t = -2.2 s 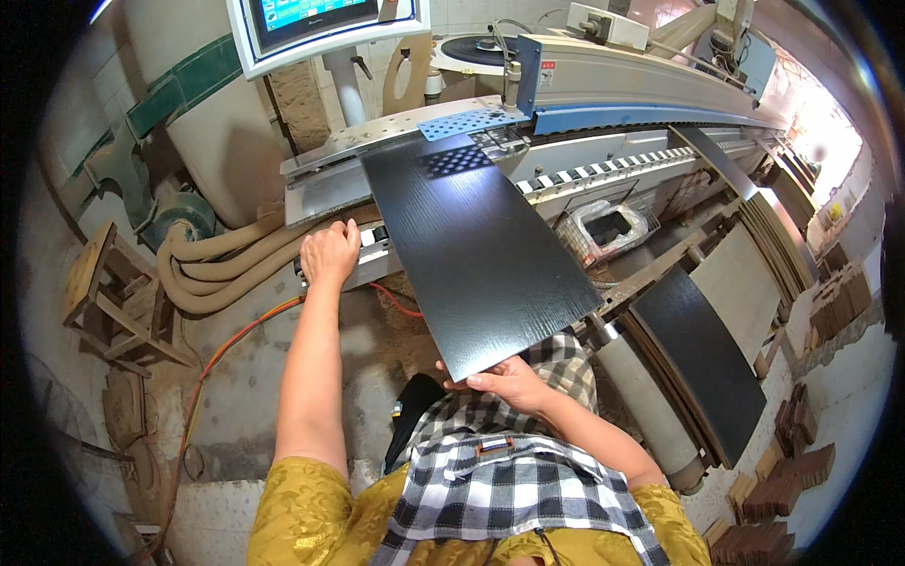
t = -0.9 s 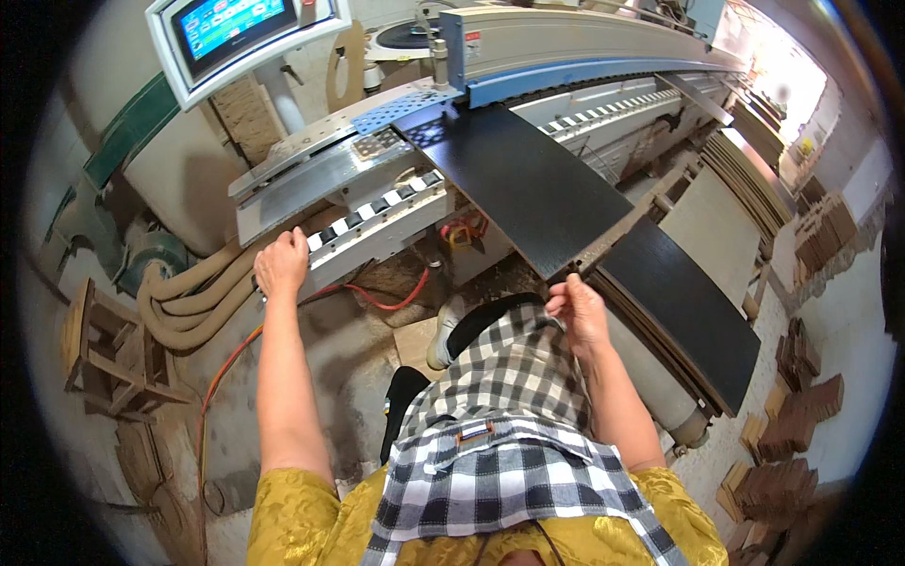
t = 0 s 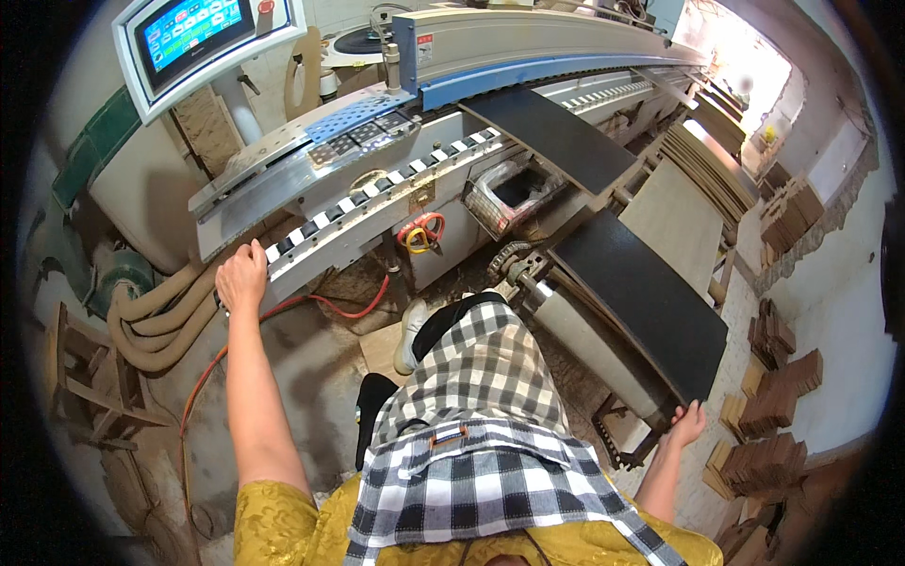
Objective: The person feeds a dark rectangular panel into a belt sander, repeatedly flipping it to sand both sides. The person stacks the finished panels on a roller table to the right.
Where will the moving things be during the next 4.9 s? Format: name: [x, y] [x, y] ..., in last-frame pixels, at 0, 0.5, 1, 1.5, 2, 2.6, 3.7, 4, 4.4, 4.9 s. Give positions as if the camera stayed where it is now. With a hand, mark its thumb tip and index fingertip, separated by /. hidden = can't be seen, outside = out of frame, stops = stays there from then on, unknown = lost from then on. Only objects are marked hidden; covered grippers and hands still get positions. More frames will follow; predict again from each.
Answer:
black rectangular wood panel: [643, 300] [631, 309] [508, 249] [344, 255] [345, 248] [403, 216] [626, 103] stops
left hand: [254, 243]/[250, 257] [255, 241]/[251, 259] [254, 242]/[251, 261] [257, 243]/[253, 263] [257, 244]/[253, 263] [256, 244]/[252, 263] [534, 283]/[533, 292] [563, 271]/[562, 283] [574, 256]/[567, 266] [578, 262]/[571, 246]
right hand: [697, 400]/[698, 401] [654, 412]/[652, 394] [607, 365]/[597, 337] [429, 367]/[415, 350] [404, 366]/[396, 353] [453, 320]/[446, 332] [724, 373]/[728, 376] [712, 368]/[704, 373] [707, 373]/[696, 379] [707, 377]/[705, 375]

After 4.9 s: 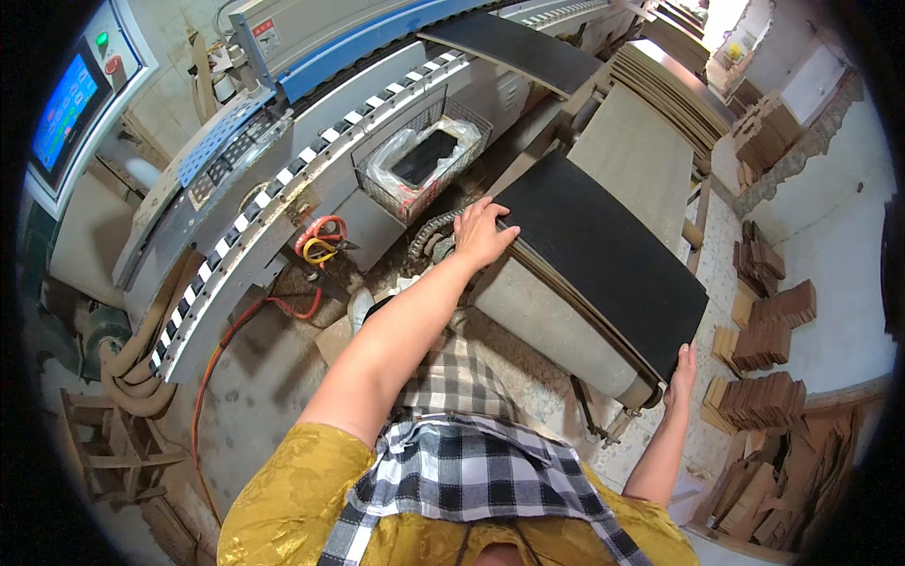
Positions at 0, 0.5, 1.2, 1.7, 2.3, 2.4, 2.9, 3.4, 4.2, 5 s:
black rectangular wood panel: [605, 258] [564, 334] [231, 326] [201, 330] [252, 270] [276, 242] [421, 94] stops
black rectangular wood panel: hidden [600, 263] [600, 263] [600, 263] [600, 263] [600, 263] [607, 254] [592, 273] [369, 264] [261, 276]
left hand: [513, 232]/[503, 213] [453, 276]/[446, 265] [274, 338]/[273, 320] [237, 349]/[217, 323] [290, 274]/[262, 256] [308, 256]/[278, 240] [468, 246]/[454, 210] [483, 259]/[465, 238] [299, 302]/[297, 293] [234, 364]/[215, 339]
right hand: [686, 344]/[685, 338] [668, 396]/[655, 385] [395, 349]/[376, 359] [377, 348]/[363, 354] [536, 325]/[523, 317] [579, 325]/[569, 314] [687, 348]/[696, 345] [691, 365]/[681, 367] [545, 318]/[532, 307] [397, 358]/[390, 363]

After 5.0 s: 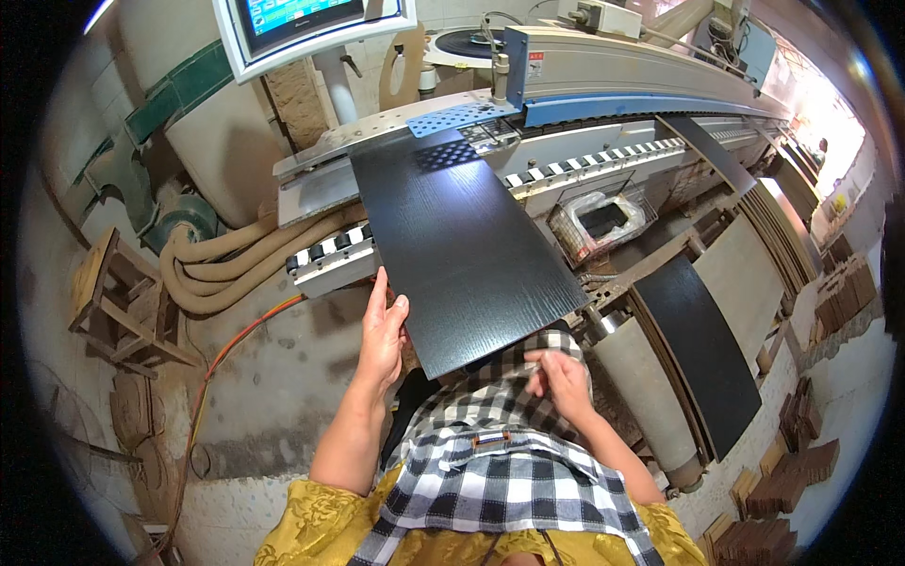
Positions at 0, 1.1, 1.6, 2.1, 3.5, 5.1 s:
black rectangular wood panel: [464, 243] [519, 233] [575, 213] [744, 150] stops
black rectangular wood panel: [700, 347] [700, 347] [700, 347] [699, 349] [503, 271] [497, 238]
left hand: [406, 299]/[385, 272] [449, 276]/[427, 252] [530, 240]/[508, 217] [621, 308]/[617, 271] [458, 282]/[457, 270] [430, 277]/[412, 253]
right hand: [545, 358]/[530, 363] [541, 395]/[539, 393] [640, 390]/[631, 387] [729, 445]/[736, 448] [608, 350]/[592, 355] [542, 394]/[541, 391]

